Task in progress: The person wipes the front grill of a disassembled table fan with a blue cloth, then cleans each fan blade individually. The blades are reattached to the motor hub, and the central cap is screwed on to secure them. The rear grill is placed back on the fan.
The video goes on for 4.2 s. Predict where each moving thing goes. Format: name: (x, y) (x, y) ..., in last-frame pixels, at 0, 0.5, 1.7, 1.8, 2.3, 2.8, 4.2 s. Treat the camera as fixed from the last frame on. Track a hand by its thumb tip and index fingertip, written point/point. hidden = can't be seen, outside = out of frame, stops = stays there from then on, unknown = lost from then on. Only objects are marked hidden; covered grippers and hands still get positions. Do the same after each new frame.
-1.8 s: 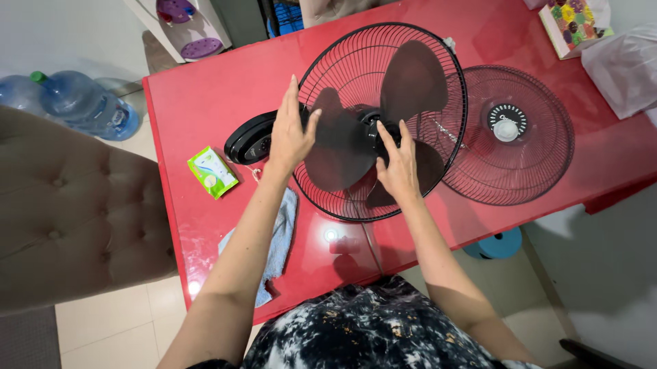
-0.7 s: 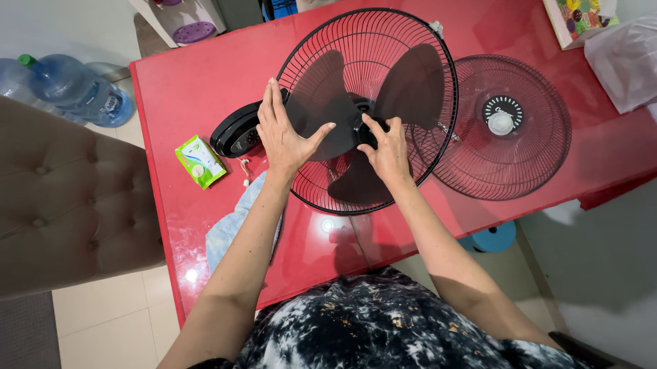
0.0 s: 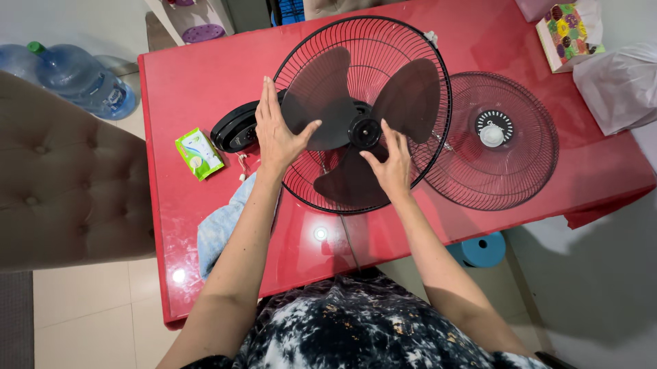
black three-blade fan propeller: (365, 131) (368, 139) (365, 140) (363, 141) (366, 141) (373, 144) (353, 129)
black table fan body with rear grill: (354, 114) (356, 120) (343, 116) (342, 116) (335, 116) (337, 122) (340, 123)
left hand: (319, 125)/(266, 80) (308, 78)/(289, 51) (307, 66)/(310, 51) (306, 66)/(308, 49) (305, 62)/(308, 38) (308, 72)/(308, 55) (385, 147)/(390, 120)
right hand: (363, 153)/(387, 120) (360, 158)/(377, 122) (354, 166)/(364, 125) (354, 165)/(363, 125) (350, 155)/(374, 121) (352, 144)/(388, 129) (451, 150)/(470, 144)

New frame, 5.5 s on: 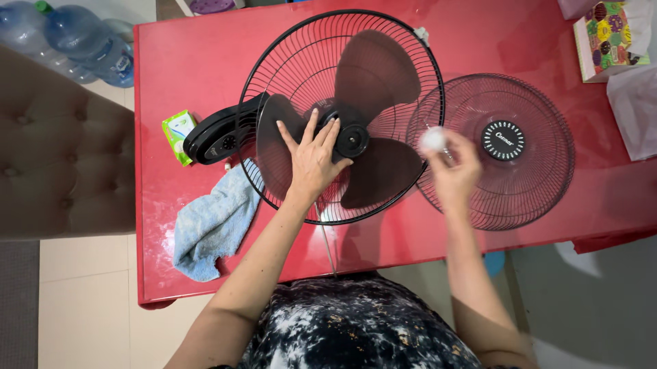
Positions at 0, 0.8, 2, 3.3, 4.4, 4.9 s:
white round blade cap: (433, 141) (354, 146) (350, 147) (356, 147) (347, 149) (344, 151)
right hand: (426, 151)/(443, 134) (358, 156)/(362, 138) (353, 155)/(361, 138) (359, 142)/(375, 152) (351, 158)/(357, 142) (350, 159)/(360, 142)

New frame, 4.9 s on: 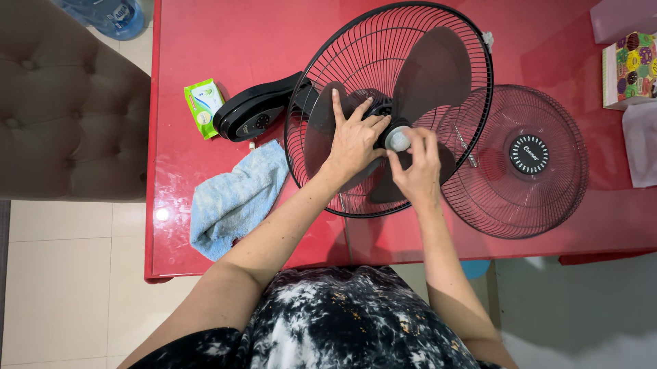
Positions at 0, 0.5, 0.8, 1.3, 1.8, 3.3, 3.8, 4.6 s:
right hand: (395, 150)/(409, 134) (397, 149)/(411, 132) (401, 141)/(410, 144) (399, 143)/(408, 142) (402, 141)/(410, 146) (411, 137)/(416, 135) (392, 150)/(395, 134) (394, 148)/(397, 135)

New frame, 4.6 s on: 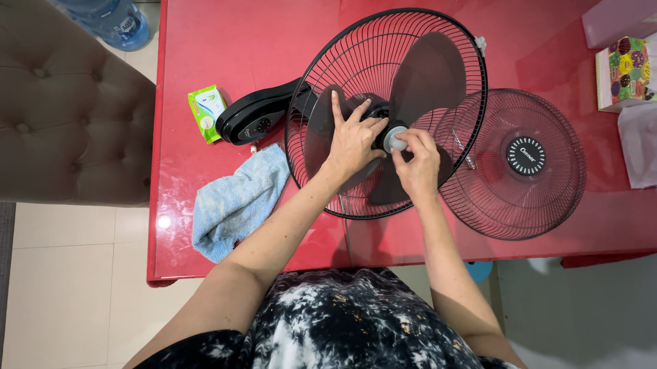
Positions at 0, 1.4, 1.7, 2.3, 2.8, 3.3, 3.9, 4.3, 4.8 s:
right hand: (395, 149)/(398, 137) (393, 145)/(409, 140) (395, 149)/(401, 138) (393, 142)/(408, 141) (390, 145)/(407, 139) (391, 145)/(406, 140) (390, 135)/(403, 154) (388, 142)/(403, 149) (387, 156)/(403, 142)

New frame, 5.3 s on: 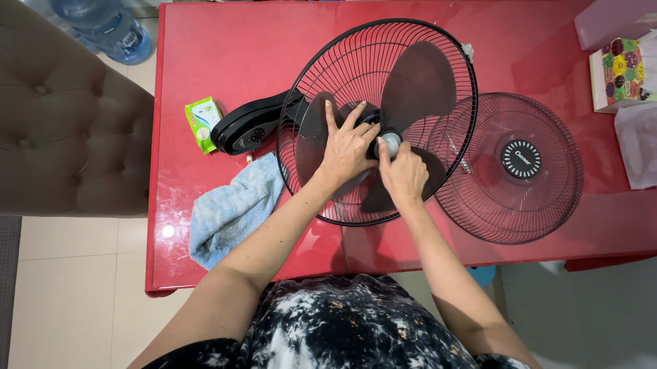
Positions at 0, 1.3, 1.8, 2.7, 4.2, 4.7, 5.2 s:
right hand: (380, 142)/(400, 157) (379, 147)/(397, 156) (380, 154)/(401, 150) (380, 140)/(403, 156) (384, 151)/(405, 154) (388, 160)/(387, 145) (387, 157)/(384, 150)

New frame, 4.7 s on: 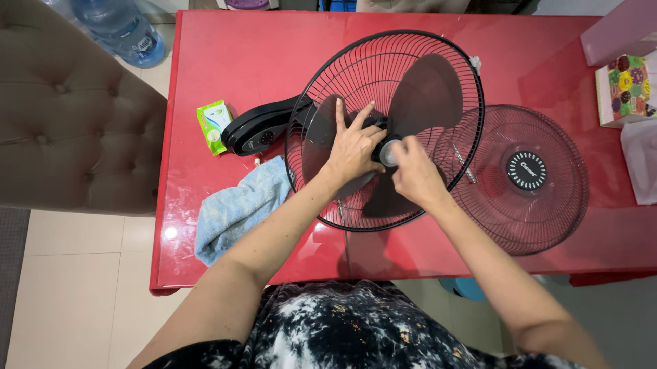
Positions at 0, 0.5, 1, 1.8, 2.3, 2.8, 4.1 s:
left hand: (381, 171)/(385, 131) (388, 169)/(381, 137) (390, 163)/(379, 136) (388, 163)/(377, 135) (384, 168)/(377, 135) (390, 145)/(379, 133) (386, 140)/(371, 136)
right hand: (395, 165)/(395, 150) (394, 163)/(391, 156) (396, 162)/(391, 155) (390, 155)/(403, 148) (403, 142)/(411, 132) (407, 148)/(408, 141) (397, 152)/(409, 144)

